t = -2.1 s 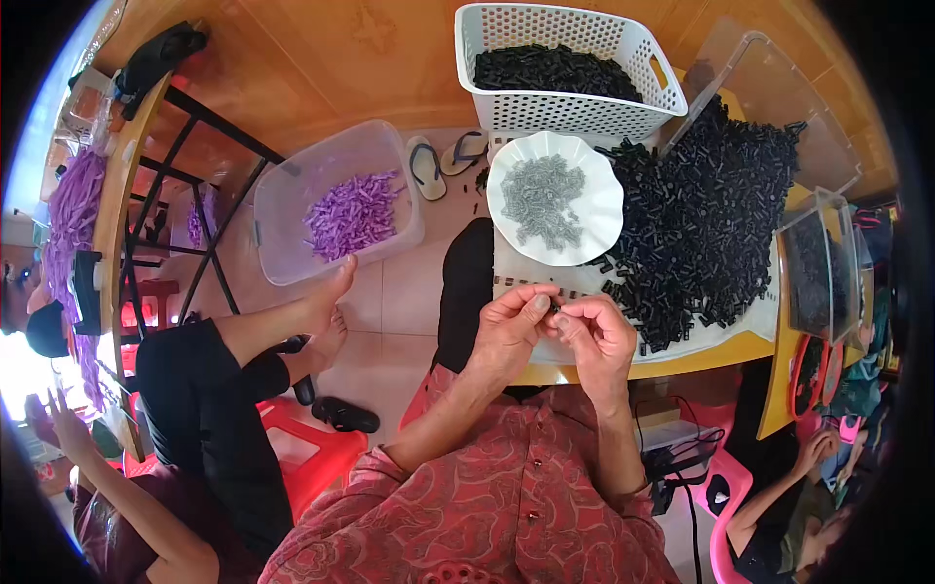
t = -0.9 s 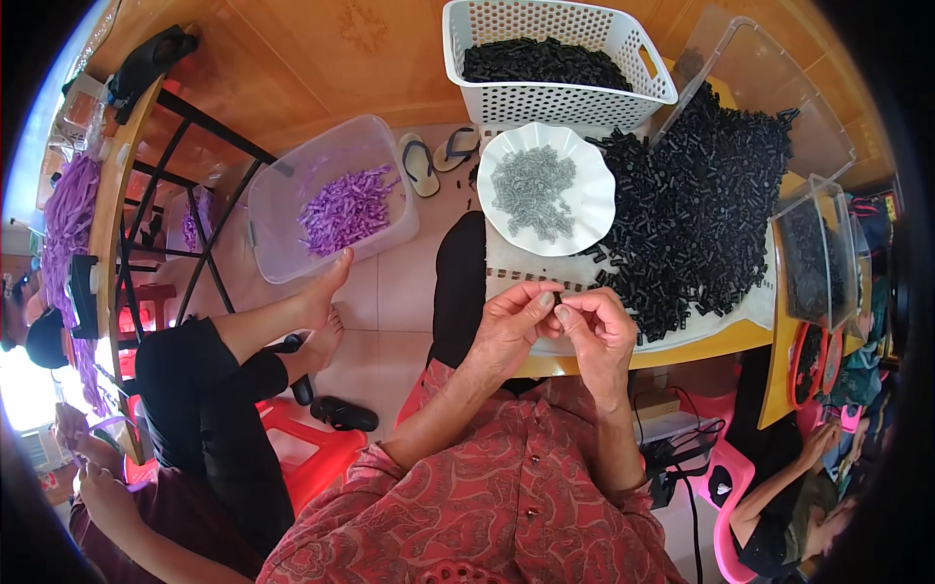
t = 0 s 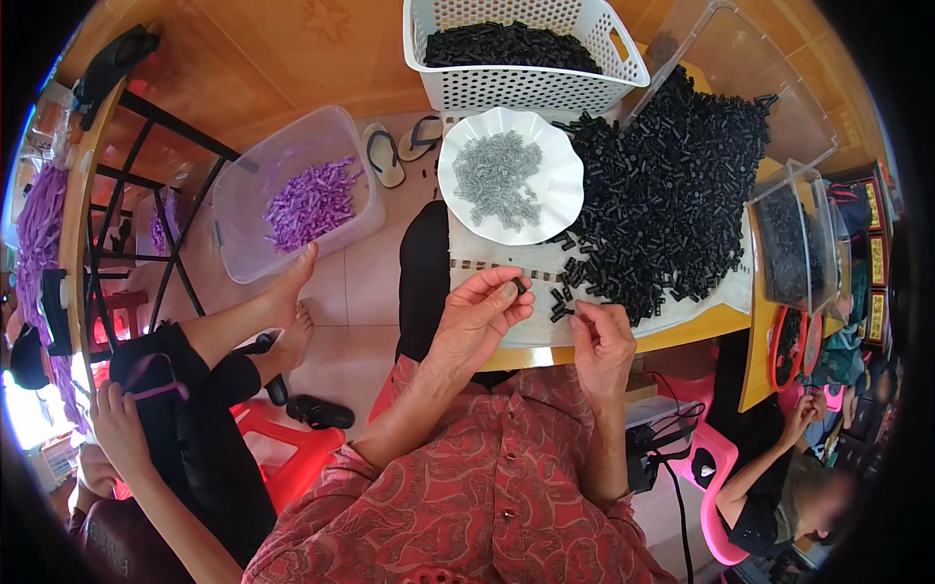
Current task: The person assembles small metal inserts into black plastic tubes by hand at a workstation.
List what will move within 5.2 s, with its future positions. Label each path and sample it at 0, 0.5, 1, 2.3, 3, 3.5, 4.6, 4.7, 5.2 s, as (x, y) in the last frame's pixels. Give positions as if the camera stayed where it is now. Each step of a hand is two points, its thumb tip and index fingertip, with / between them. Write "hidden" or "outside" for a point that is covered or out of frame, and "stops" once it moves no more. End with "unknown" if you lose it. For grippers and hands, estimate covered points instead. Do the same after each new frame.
small black plastic plunger: hidden (570, 305) (542, 301) (527, 300) hidden hidden hidden hidden hidden
left hand: (506, 287)/(516, 271) (510, 291)/(521, 271) (511, 292)/(521, 270) (511, 297)/(517, 278) (512, 295)/(520, 272) (524, 307)/(532, 267) (525, 301)/(531, 265) (522, 299)/(528, 270) (513, 80)/(508, 66)
right hand: (582, 319)/(583, 307) (571, 315)/(577, 306) (544, 315)/(551, 303) (528, 311)/(539, 304) (524, 311)/(539, 279) (526, 313)/(542, 282) (534, 310)/(540, 277) (531, 310)/(539, 278) (572, 315)/(578, 302)

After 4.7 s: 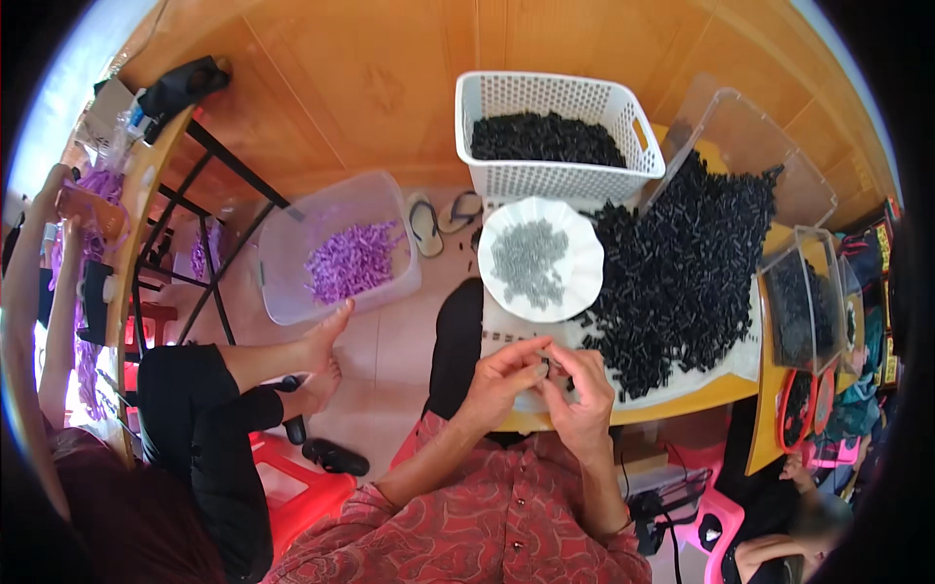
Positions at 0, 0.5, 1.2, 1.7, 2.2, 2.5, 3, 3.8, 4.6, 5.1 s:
black plastic tube: hidden hidden hidden hidden hidden (558, 353) (532, 344) (533, 346) (534, 347) (537, 352)
left hand: (540, 367)/(547, 342) (543, 173)/(540, 158) (545, 350)/(547, 343) (560, 373)/(574, 363) (564, 371)/(568, 361) (556, 362)/(557, 353) (529, 352)/(533, 339) (530, 354)/(534, 339) (528, 355)/(531, 337) (535, 361)/(538, 344)
right hand: (548, 377)/(556, 349) (584, 383)/(589, 372) (601, 381)/(603, 374) (596, 384)/(597, 376) (592, 381)/(592, 374) (587, 374)/(589, 363) (568, 326)/(566, 300) (571, 323)/(573, 314) (559, 350)/(564, 342) (552, 359)/(556, 352)

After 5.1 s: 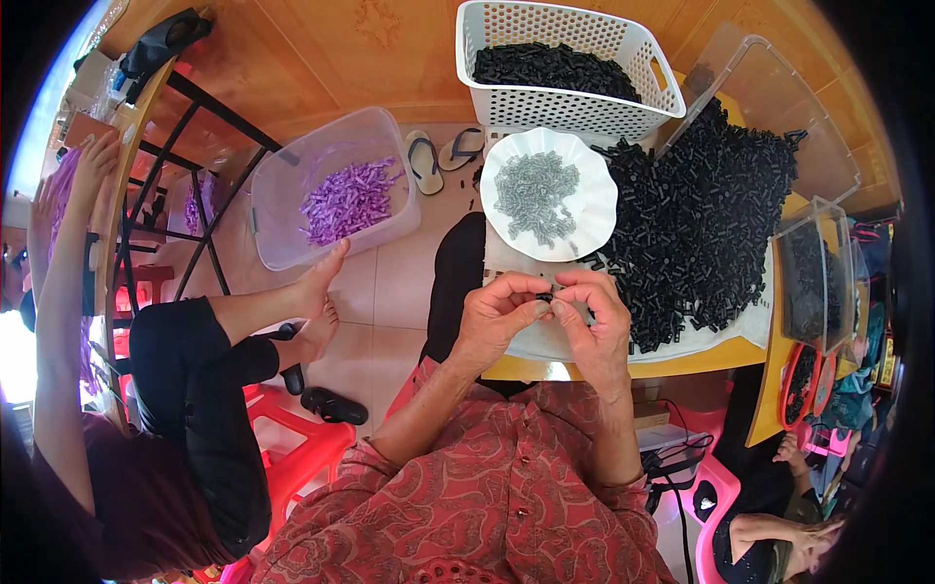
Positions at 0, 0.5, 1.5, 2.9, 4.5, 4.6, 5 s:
right hand: (561, 304)/(565, 298) (562, 312)/(565, 312) (634, 312)/(634, 301) (636, 352)/(639, 346) (647, 327)/(651, 317) (650, 327)/(654, 318) (648, 333)/(655, 325)

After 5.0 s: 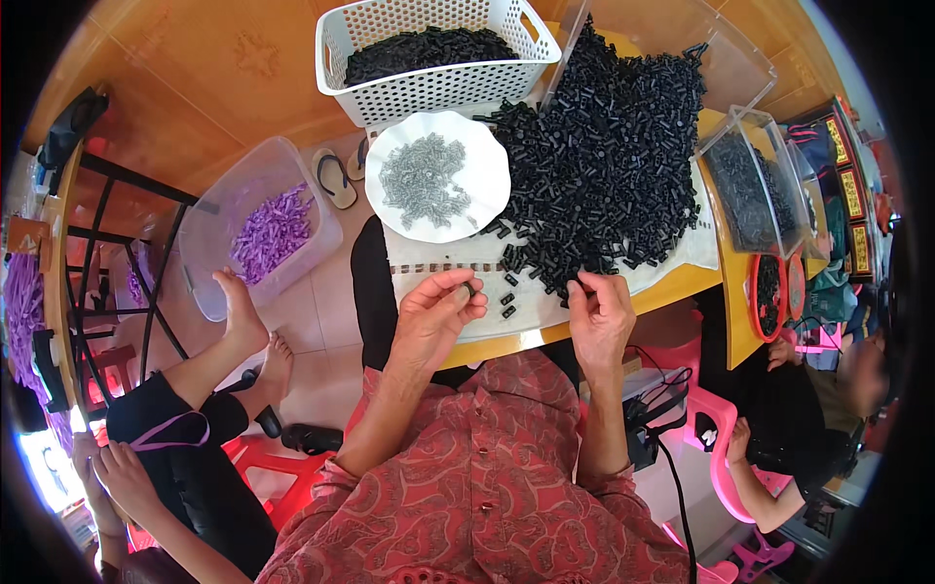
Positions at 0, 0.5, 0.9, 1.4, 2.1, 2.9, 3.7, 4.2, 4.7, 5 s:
right hand: (579, 286)/(584, 276) (562, 287)/(567, 277) (554, 279)/(560, 267) (554, 277)/(558, 270) (550, 275)/(550, 268) (543, 264)/(542, 250) (540, 283)/(535, 264) (559, 289)/(559, 277) (551, 285)/(551, 273) (533, 287)/(532, 274)

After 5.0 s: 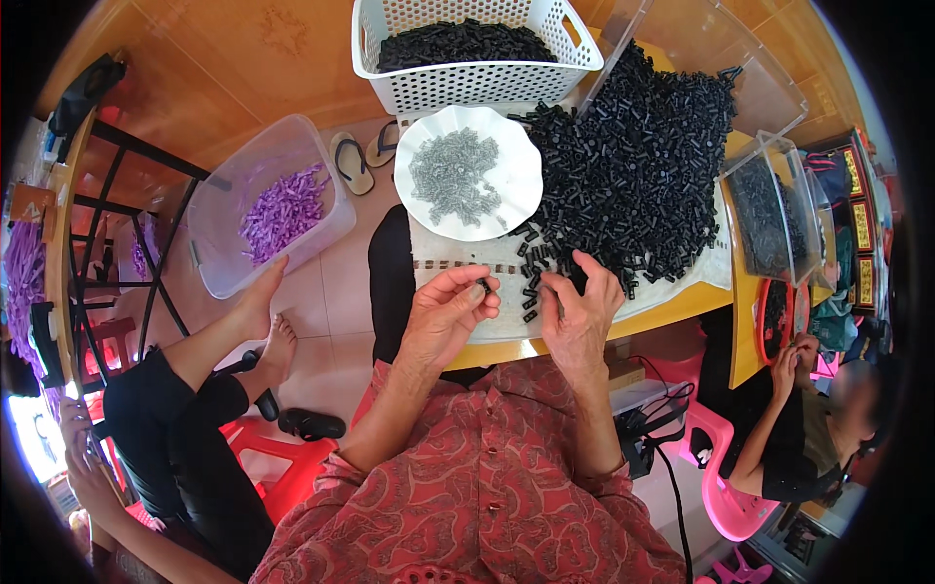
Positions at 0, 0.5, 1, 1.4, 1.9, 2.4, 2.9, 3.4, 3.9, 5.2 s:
small black plastic plunger: hidden hidden (551, 263) (545, 273) (525, 280) (503, 291) (499, 294) (496, 293) stops
right hand: (555, 292)/(555, 280) (557, 277)/(560, 266) (556, 273)/(562, 264) (548, 285)/(555, 277) (529, 292)/(535, 281) (509, 304)/(514, 290) (505, 306)/(507, 294) (501, 305)/(505, 295) (499, 304)/(504, 295) (495, 298)/(501, 292)

